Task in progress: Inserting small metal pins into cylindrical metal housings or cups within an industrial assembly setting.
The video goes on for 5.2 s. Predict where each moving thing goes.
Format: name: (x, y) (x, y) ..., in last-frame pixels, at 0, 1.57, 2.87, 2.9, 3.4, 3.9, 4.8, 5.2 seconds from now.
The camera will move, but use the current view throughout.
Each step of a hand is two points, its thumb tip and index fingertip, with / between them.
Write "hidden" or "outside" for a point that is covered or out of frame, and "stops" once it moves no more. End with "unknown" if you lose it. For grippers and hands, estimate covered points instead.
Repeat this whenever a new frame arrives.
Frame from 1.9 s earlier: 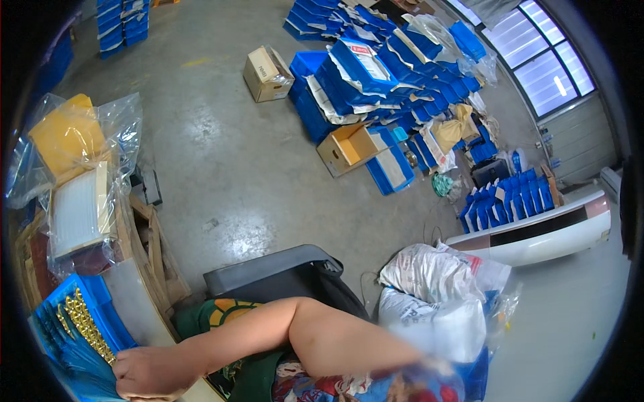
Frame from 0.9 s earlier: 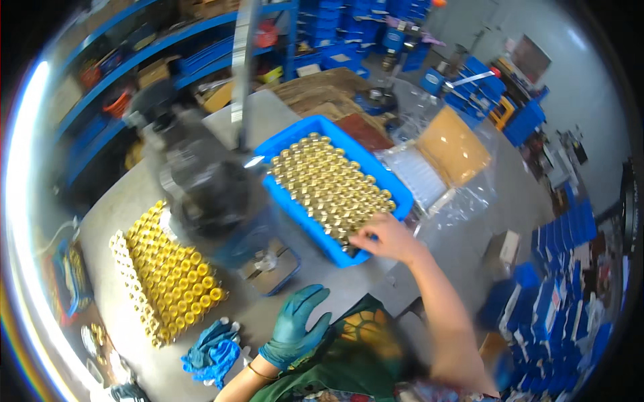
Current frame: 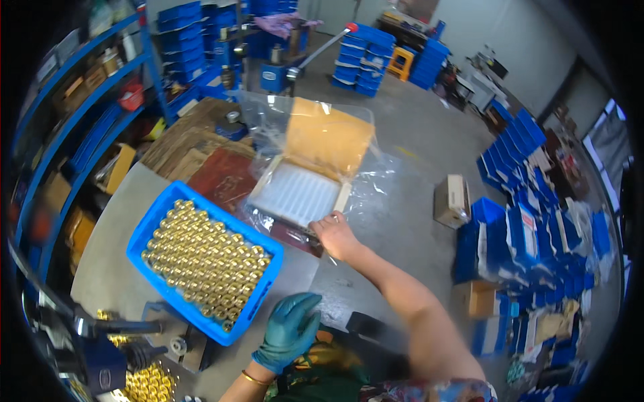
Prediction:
cardboard box with plastic liner: (307, 183) (287, 190) (291, 183) stops
white ribbed plastic tray: (297, 196) (288, 153) stops
short stack of silver metal parts: hidden hidden (213, 252) (209, 255) (165, 273) (166, 279) hidden hidden
left hand: (316, 316)/(317, 298) (269, 176)/(272, 154) (202, 264)/(209, 246) (201, 267)/(206, 249) (171, 286)/(171, 273) (162, 287)/(161, 275) (314, 261)/(316, 242) (331, 258)/(320, 237)
right hand: (323, 236)/(319, 226) (317, 214)/(313, 201) (216, 260)/(208, 245) (210, 265)/(202, 250) (169, 272)/(162, 268) (167, 281)/(157, 276) (313, 206)/(317, 208) (321, 223)/(333, 215)

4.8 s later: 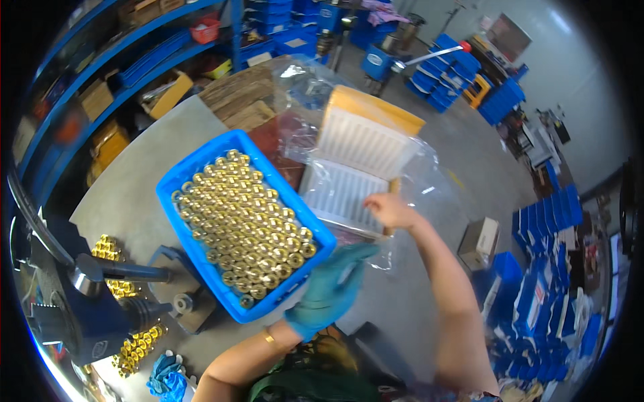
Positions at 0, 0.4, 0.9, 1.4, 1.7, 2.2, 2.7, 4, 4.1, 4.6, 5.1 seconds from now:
white ribbed plastic tray: (344, 197) (337, 196) (335, 194) (335, 193) (336, 192) (335, 189) (327, 186) (324, 165) (354, 155) (425, 166) (68, 371)
left hand: (361, 268)/(368, 250) (362, 262)/(360, 238) (371, 231)/(365, 199) (371, 230)/(368, 198) (366, 224)/(361, 192) (365, 237)/(353, 219) (351, 218)/(348, 201) (369, 238)/(341, 208) (358, 225)/(348, 199) (395, 246)/(366, 200) outside
right hand: (365, 206)/(366, 210) (363, 224)/(376, 220) (377, 215)/(373, 216) (369, 209)/(373, 219) (374, 212)/(379, 213) (367, 211)/(354, 199) (347, 206)/(345, 203) (341, 178)/(335, 174) (350, 157)/(349, 149) (458, 183)/(449, 173) (353, 334)/(270, 280)

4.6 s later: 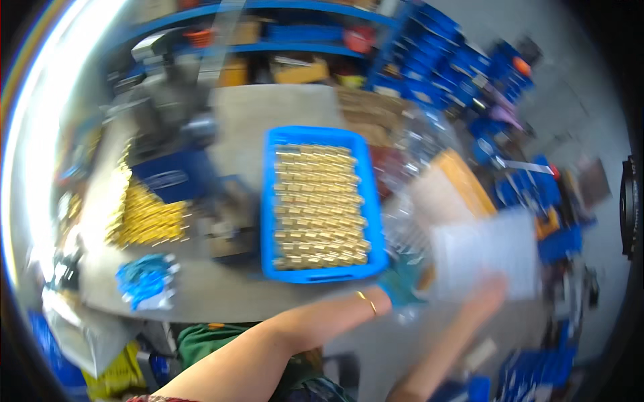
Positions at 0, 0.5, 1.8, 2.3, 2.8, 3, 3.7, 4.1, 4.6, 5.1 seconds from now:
blue bin of brass housings: (322, 206) (322, 206) (322, 206) (322, 206) (322, 206) (322, 206) (293, 234) (302, 237) stops
cardboard box with plastic liner: (433, 219) (433, 219) (433, 219) (433, 219) (433, 219) (433, 219) (433, 219) (429, 233) (394, 208) (414, 226)
white ribbed plastic tray: (485, 256) (48, 214) hidden hidden hidden hidden hidden hidden hidden hidden
blue manual arbor press: (176, 171) (176, 171) (176, 171) (239, 157) (217, 104) (191, 84) stops
left hand: (427, 304)/(429, 254) (83, 320)/(82, 306) unknown
right hand: (502, 283)/(499, 272) (412, 312)/(384, 235) (376, 283)/(365, 277) (246, 185)/(243, 172) (239, 135)/(243, 128) (283, 118)/(295, 116) (329, 156)/(339, 156) (444, 271)/(448, 271) (427, 238)/(429, 238) (430, 274)/(425, 276)

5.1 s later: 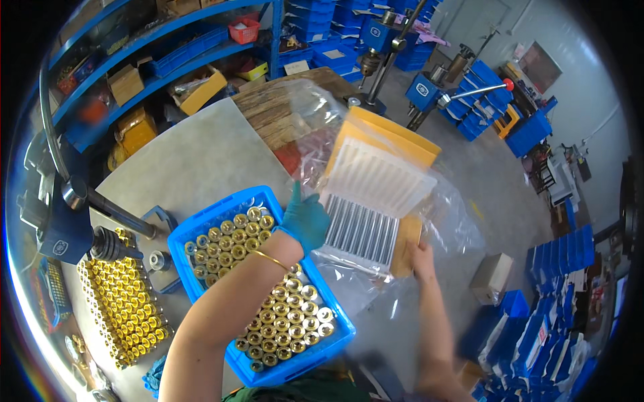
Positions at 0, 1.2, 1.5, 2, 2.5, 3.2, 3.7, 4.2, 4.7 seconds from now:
handful of small silver metal parts: hidden (328, 201) (312, 205) (265, 238) (266, 255) (281, 256) (245, 278) (232, 318) (212, 330)
left hand: (315, 228)/(313, 228) (316, 203)/(322, 198) (305, 193)/(316, 188) (254, 215)/(273, 201) (258, 234)/(266, 221) (263, 238)/(278, 225) (234, 261)/(240, 250) (221, 298)/(234, 290) (199, 310)/(213, 300)
right hand: (409, 239)/(405, 241) (334, 210)/(338, 186) (326, 210)/(335, 189) (322, 225)/(335, 202) (341, 215)/(347, 198) (291, 267)/(301, 235) (329, 230)/(335, 209) (238, 328)/(230, 304) (210, 308)/(205, 299)

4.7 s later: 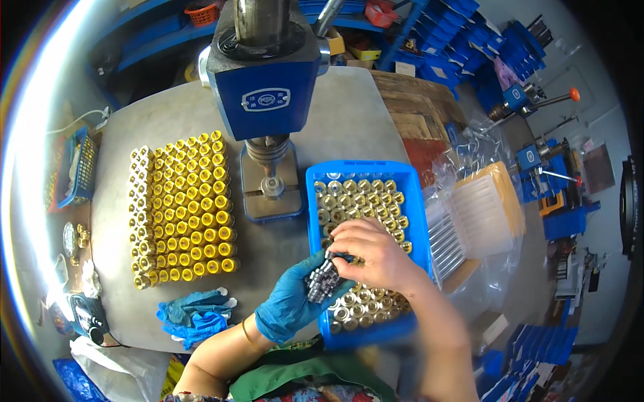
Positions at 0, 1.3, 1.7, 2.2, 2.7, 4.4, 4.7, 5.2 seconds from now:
handful of small silver metal parts: (324, 280) (355, 259) (359, 262) (362, 262) (362, 253) (362, 259) (362, 254) (367, 263)
left hand: (315, 255)/(335, 251) (354, 238)/(366, 232) (358, 238)/(370, 231) (359, 239)/(372, 229) (359, 236)/(369, 228) (360, 238)/(373, 234) (360, 234)/(374, 229) (363, 242)/(378, 238)
right hand: (339, 257)/(337, 247) (372, 202)/(373, 196) (375, 249)/(376, 238) (375, 246)/(379, 237) (383, 202)/(380, 191) (394, 197)/(397, 194) (394, 198)/(397, 196) (387, 238)/(389, 230)

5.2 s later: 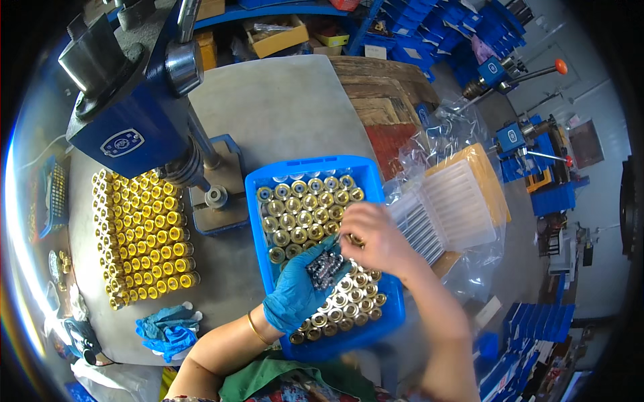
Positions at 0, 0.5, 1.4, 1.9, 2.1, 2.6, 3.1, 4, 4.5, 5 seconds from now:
left hand: (318, 247)/(336, 241) (313, 243)/(328, 232) (314, 245)/(330, 242) (316, 249)/(335, 246) (315, 251)/(333, 249) (306, 242)/(325, 232) (308, 245)/(327, 237) (308, 243)/(321, 232) (305, 248)/(322, 239) (305, 248)/(323, 240)
right hand: (346, 240)/(347, 232) (344, 237)/(346, 232) (334, 259)/(330, 250) (336, 270)/(331, 259) (332, 265)/(327, 254) (349, 218)/(348, 210) (336, 261)/(333, 250) (335, 207)/(336, 199) (333, 261)/(327, 250) (331, 255)/(324, 243)

